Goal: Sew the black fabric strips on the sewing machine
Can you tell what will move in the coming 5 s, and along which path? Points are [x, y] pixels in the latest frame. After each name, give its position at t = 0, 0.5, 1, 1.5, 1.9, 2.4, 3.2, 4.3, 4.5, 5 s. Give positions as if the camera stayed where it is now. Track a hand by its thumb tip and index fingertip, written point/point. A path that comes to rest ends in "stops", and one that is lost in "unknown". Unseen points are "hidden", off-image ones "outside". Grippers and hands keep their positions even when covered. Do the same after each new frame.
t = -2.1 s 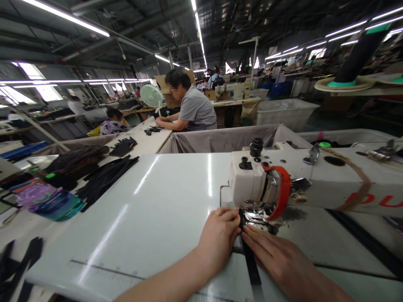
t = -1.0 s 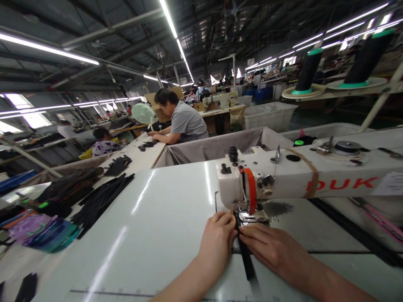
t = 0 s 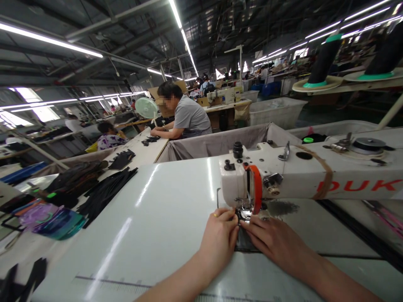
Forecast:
black fabric strip: [240, 216] [240, 216] [243, 216] [235, 214] [231, 251] [244, 263] [247, 258] [251, 254] [248, 243] [239, 222]
left hand: [238, 225]/[244, 227] [239, 224]/[243, 221] [239, 220]/[243, 226] [228, 202]/[234, 203] [228, 219]/[227, 226] [237, 238]/[242, 226] [238, 237]/[244, 225] [240, 234]/[246, 225] [242, 238]/[246, 226] [238, 236]/[245, 238]
right hand: [250, 230]/[241, 226] [252, 229]/[239, 223] [251, 230]/[242, 226] [252, 231]/[241, 224] [250, 239]/[238, 230] [254, 262]/[242, 245] [258, 261]/[244, 248] [262, 263]/[251, 259] [264, 271]/[254, 268] [256, 246]/[243, 236]

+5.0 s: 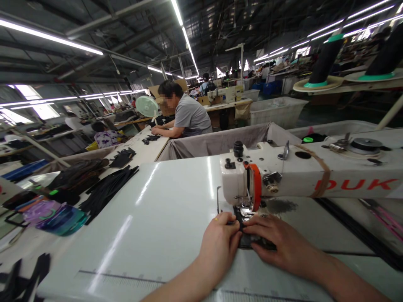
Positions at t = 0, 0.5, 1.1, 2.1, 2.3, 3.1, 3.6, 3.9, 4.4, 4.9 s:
black fabric strip: [239, 218] [237, 216] [241, 215] [174, 203] stops
black fabric strip: hidden hidden hidden [285, 221] [248, 245] [243, 245] [244, 249] [245, 249] [245, 243] [241, 228]
left hand: [238, 233]/[245, 235] [238, 226]/[243, 230] [238, 224]/[243, 229] [217, 219]/[217, 214] [250, 226]/[248, 237] [238, 223]/[244, 223] stops
right hand: [255, 243]/[242, 233] [255, 239]/[242, 228] [255, 239]/[241, 227] [309, 236]/[288, 231] [266, 255]/[248, 238] [257, 243]/[238, 233] [262, 248]/[241, 236] [262, 251]/[241, 238] [256, 242]/[240, 233] [255, 246]/[246, 250]

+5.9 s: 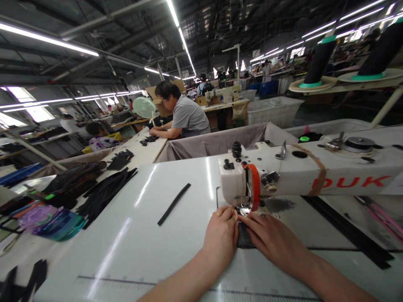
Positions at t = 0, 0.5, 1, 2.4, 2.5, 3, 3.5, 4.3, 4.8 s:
black fabric strip: [239, 213] [239, 213] [214, 213] [248, 258] [248, 258] [251, 259] [244, 239] [238, 217] [237, 215]
left hand: [238, 220]/[242, 220] [235, 220]/[241, 222] [217, 211]/[218, 217] [240, 238]/[245, 224] [239, 237]/[245, 224] [239, 235]/[245, 231] [238, 230]/[244, 225] [236, 227]/[241, 233] [237, 223]/[242, 231]
right hand: [250, 227]/[239, 218] [250, 228]/[241, 220] [253, 229]/[240, 222] [251, 230]/[237, 224] [250, 229]/[236, 225] [250, 226]/[239, 226] [257, 244]/[249, 251] [257, 230]/[241, 227] [258, 230]/[242, 227]

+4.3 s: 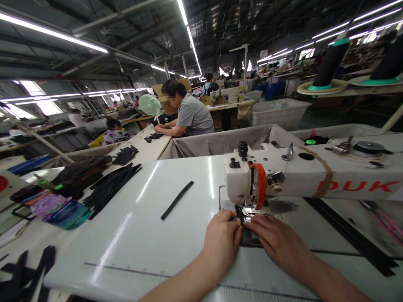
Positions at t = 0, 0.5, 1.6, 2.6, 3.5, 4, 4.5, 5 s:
black fabric strip: [240, 216] [240, 214] [208, 197] [179, 201] stops
black fabric strip: [346, 237] [346, 237] [346, 237] [244, 244] [247, 249] [248, 243] [242, 227] [240, 213]
left hand: [238, 225]/[243, 232] [239, 222]/[244, 230] [216, 219]/[214, 198] [235, 215]/[235, 214] [238, 221]/[243, 224] [238, 222]/[244, 225] [237, 221]/[244, 221] [237, 222]/[245, 222]
right hand: [259, 229]/[243, 226] [259, 230]/[244, 226] [292, 212]/[281, 207] [254, 255]/[237, 251] [262, 243]/[240, 233] [257, 238]/[238, 229] [260, 244]/[247, 248] [257, 227]/[242, 220]

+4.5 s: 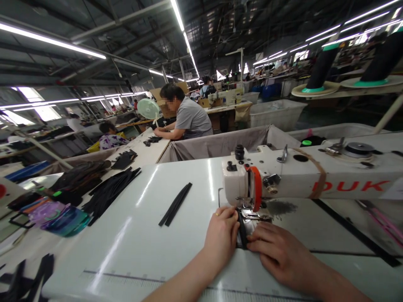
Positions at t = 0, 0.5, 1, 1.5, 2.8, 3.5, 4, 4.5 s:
black fabric strip: [242, 229] [240, 215] [240, 214] [239, 213] [248, 266] [243, 266] [242, 257] [245, 255]
left hand: [237, 223]/[244, 223] [237, 224]/[245, 224] [238, 223]/[245, 220] [239, 218]/[243, 225] [245, 230]/[237, 235] [240, 238]/[239, 227] [237, 227]/[243, 226] [238, 228]/[247, 226]
right hand: [260, 246]/[247, 250] [256, 229]/[241, 222] [257, 229]/[241, 220] [255, 229]/[242, 219] [255, 259]/[238, 254] [248, 258]/[242, 257] [256, 249]/[238, 240] [252, 245]/[239, 238]

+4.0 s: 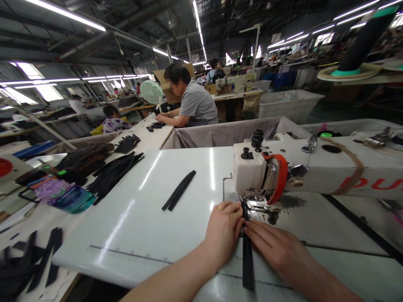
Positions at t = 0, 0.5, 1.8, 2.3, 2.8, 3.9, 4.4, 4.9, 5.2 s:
black fabric strip: [247, 247] [250, 245] [246, 210] [245, 206] [244, 205] [235, 195] [189, 192] stops
black fabric strip: [365, 228] [365, 228] [365, 228] [365, 228] [365, 228] hidden [250, 250] [255, 241] [254, 249]
left hand: [242, 218]/[248, 216] [243, 218]/[252, 217] [245, 221]/[250, 226] [243, 219]/[249, 222] [244, 216]/[248, 221] [245, 215]/[238, 195] [243, 212]/[246, 211] [240, 213]/[246, 215] [243, 215]/[247, 216]
right hand: [262, 241]/[243, 230] [258, 236]/[244, 229] [262, 227]/[248, 224] [263, 224]/[248, 218] [263, 222]/[248, 213] unknown

